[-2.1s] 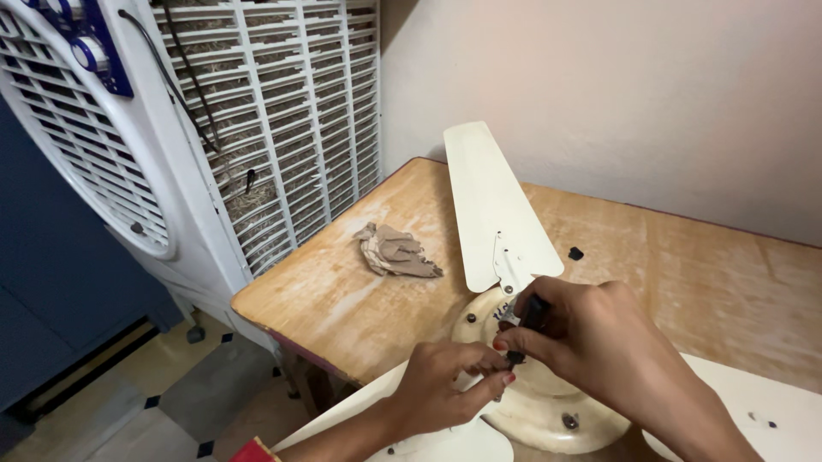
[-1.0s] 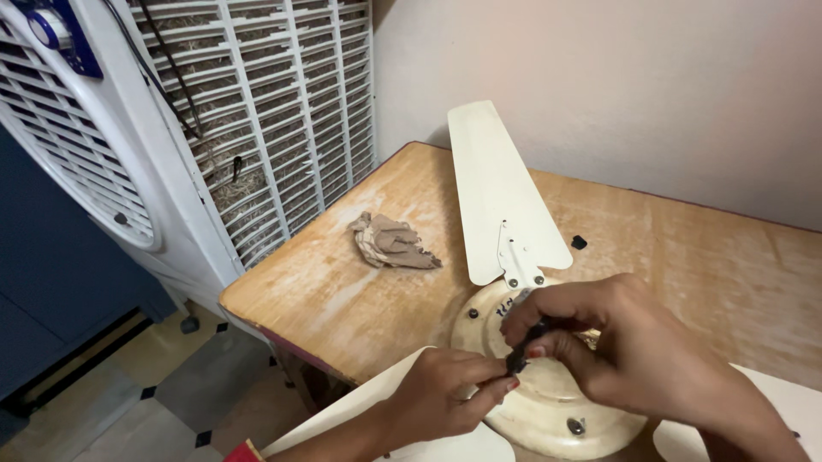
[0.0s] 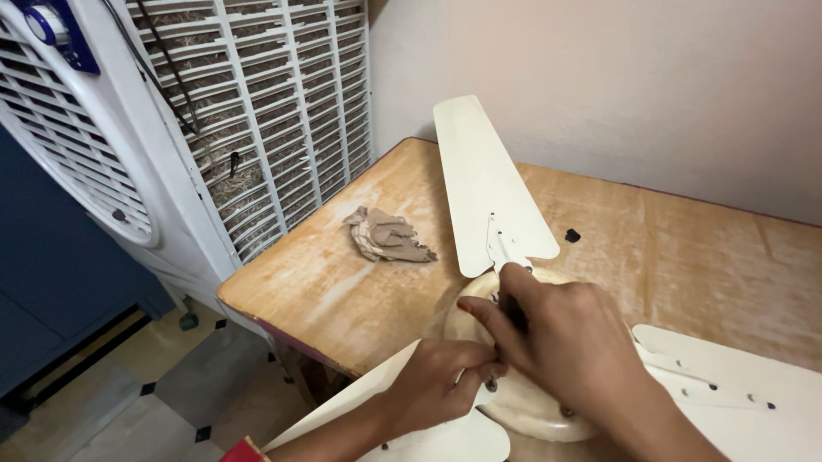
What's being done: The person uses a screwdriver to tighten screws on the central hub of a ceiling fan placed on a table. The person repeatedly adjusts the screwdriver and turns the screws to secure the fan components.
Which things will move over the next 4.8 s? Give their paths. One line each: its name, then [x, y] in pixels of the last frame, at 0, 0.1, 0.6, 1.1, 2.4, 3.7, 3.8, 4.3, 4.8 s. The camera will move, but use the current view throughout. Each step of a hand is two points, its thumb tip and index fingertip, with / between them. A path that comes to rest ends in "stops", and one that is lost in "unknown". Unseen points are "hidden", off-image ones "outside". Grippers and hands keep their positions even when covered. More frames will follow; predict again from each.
black-handled screwdriver: [509, 326] [509, 331] [514, 339] [523, 326] [512, 325] [519, 341] [517, 330] [518, 344] [513, 338]
left hand: [488, 369]/[497, 368] [491, 370]/[496, 370] [504, 374]/[501, 360] [500, 371]/[505, 359] [496, 373]/[501, 365] [497, 373]/[504, 372] [499, 374]/[506, 371] [498, 378]/[505, 374] [484, 376]/[506, 369]
right hand: [467, 306]/[513, 307] [479, 320]/[517, 319] [522, 345]/[501, 335] [504, 325]/[542, 315] [487, 275]/[470, 307] [548, 345]/[504, 338] [536, 341]/[519, 319] [543, 343]/[495, 327] [521, 354]/[507, 322]

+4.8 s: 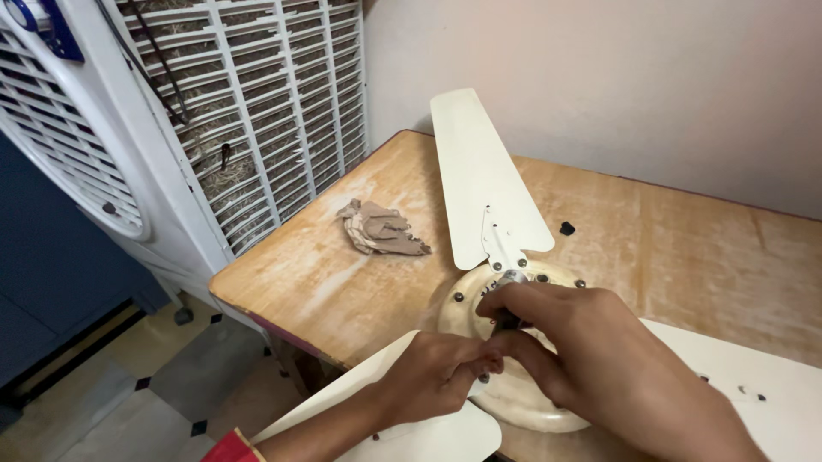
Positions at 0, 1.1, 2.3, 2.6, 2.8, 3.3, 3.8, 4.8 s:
black-handled screwdriver: [503, 329] [506, 327] [511, 337] [497, 324] [506, 319] [505, 317] [498, 314] [588, 341]
left hand: [475, 366]/[497, 359] [484, 364]/[499, 360] [478, 369]/[497, 369] [482, 365]/[496, 363] [483, 361]/[495, 365] [492, 357]/[492, 325] [485, 358]/[492, 349] [557, 382]/[568, 368]
right hand: [511, 344]/[497, 312] [499, 341]/[511, 319] [540, 346]/[509, 328] [495, 341]/[494, 326] [510, 324]/[500, 316] [501, 333]/[493, 323] [502, 330]/[502, 313] [593, 362]/[586, 341]

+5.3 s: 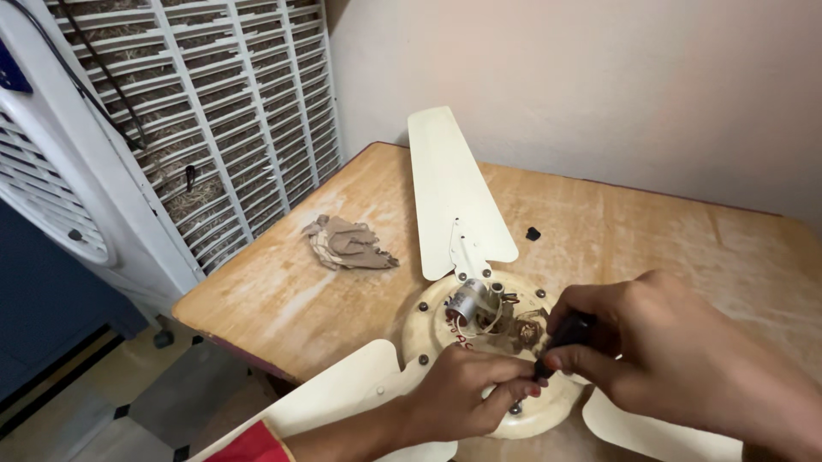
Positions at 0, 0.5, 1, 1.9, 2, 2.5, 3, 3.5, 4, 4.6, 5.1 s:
black-handled screwdriver: [556, 349] [546, 349] [547, 350] [538, 357] [535, 351] [532, 348] [532, 341] [546, 341] [544, 341] [541, 333] [535, 338]
left hand: [528, 388]/[537, 379] [522, 388]/[528, 373] [523, 386]/[533, 373] [523, 389]/[523, 383] [524, 386]/[519, 378] [529, 383]/[522, 367] [524, 379]/[521, 372] stops
right hand: [567, 362]/[570, 348] [552, 365]/[561, 356] [553, 367]/[566, 360] [561, 371]/[531, 367] [573, 368]/[533, 363] [574, 364]/[530, 353] [548, 344]/[544, 345] [556, 345]/[542, 333] [568, 342]/[559, 333] [532, 328]/[548, 306] [559, 337]/[547, 322]

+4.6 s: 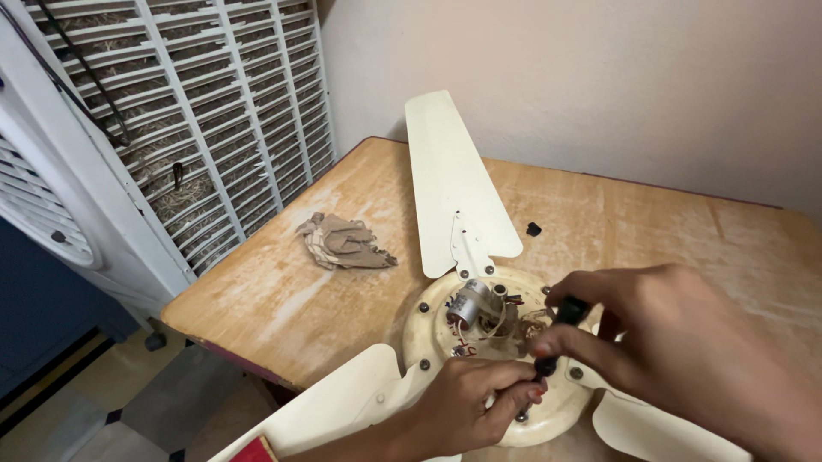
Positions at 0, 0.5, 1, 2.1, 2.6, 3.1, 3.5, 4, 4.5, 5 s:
black-handled screwdriver: [556, 340] [551, 347] [547, 343] [537, 335] [552, 331] [560, 328] [574, 347] stops
left hand: [535, 390]/[537, 387] [539, 395]/[538, 384] [538, 390]/[537, 381] [534, 382]/[531, 384] [538, 380]/[538, 372] [540, 380]/[536, 364] [544, 391]/[542, 376] [538, 392]/[542, 383] stops
right hand: [548, 336]/[563, 311] [578, 346]/[565, 330] [560, 339]/[564, 329] [509, 318]/[547, 312] [534, 301]/[578, 305] [566, 325]/[558, 265] [599, 336]/[573, 316] [586, 336]/[569, 320] [567, 341]/[584, 337] [582, 343]/[590, 348]

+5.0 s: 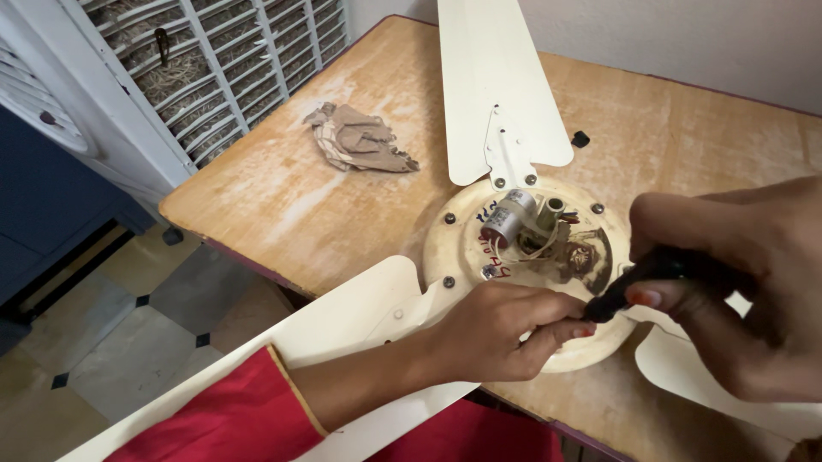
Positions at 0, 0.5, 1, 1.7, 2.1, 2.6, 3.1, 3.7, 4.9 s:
black-handled screwdriver: [625, 287] [630, 307] [617, 290] [605, 291] [611, 294] [604, 298] [607, 306] [607, 286] [615, 292]
left hand: [582, 334]/[578, 319] [574, 336]/[585, 327] [571, 333]/[575, 327] [560, 327]/[583, 317] [572, 334]/[576, 333] [561, 330]/[571, 333] [571, 337]/[580, 330] [563, 330]/[579, 331] [557, 325]/[585, 325]
right hand: [644, 282]/[657, 288] [645, 305]/[664, 305] [635, 292]/[597, 308] [586, 293]/[585, 275] [625, 284]/[591, 279] [625, 314]/[586, 283] [622, 308]/[588, 299] [587, 290]/[619, 282] [610, 199]/[660, 301]

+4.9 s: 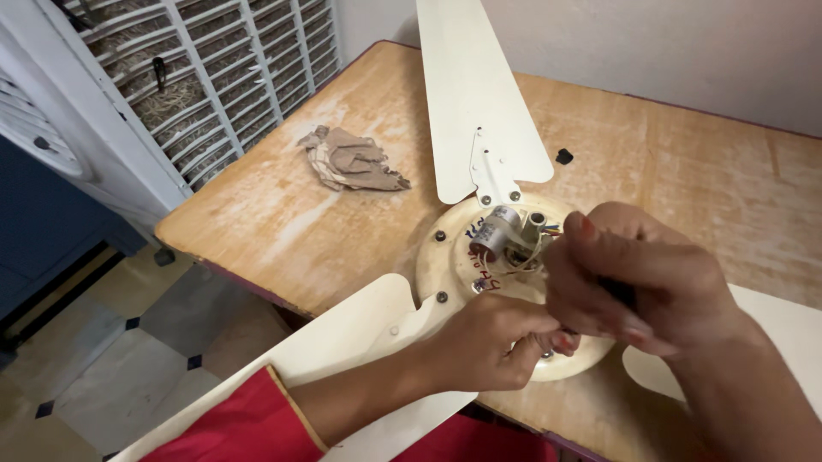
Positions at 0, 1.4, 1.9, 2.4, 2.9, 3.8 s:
black-handled screwdriver: [598, 302] [603, 287] [602, 282] [590, 289] [596, 299] [590, 318]
left hand: [548, 335]/[574, 334] [557, 330]/[570, 332] [578, 341]/[577, 327] [564, 331]/[573, 330] [562, 339]/[572, 331] [560, 347]/[573, 341]
right hand: [587, 218]/[637, 309] [606, 198]/[627, 284] [614, 173]/[640, 273] [598, 199]/[594, 268] [610, 303]/[567, 310] [617, 340]/[575, 307]

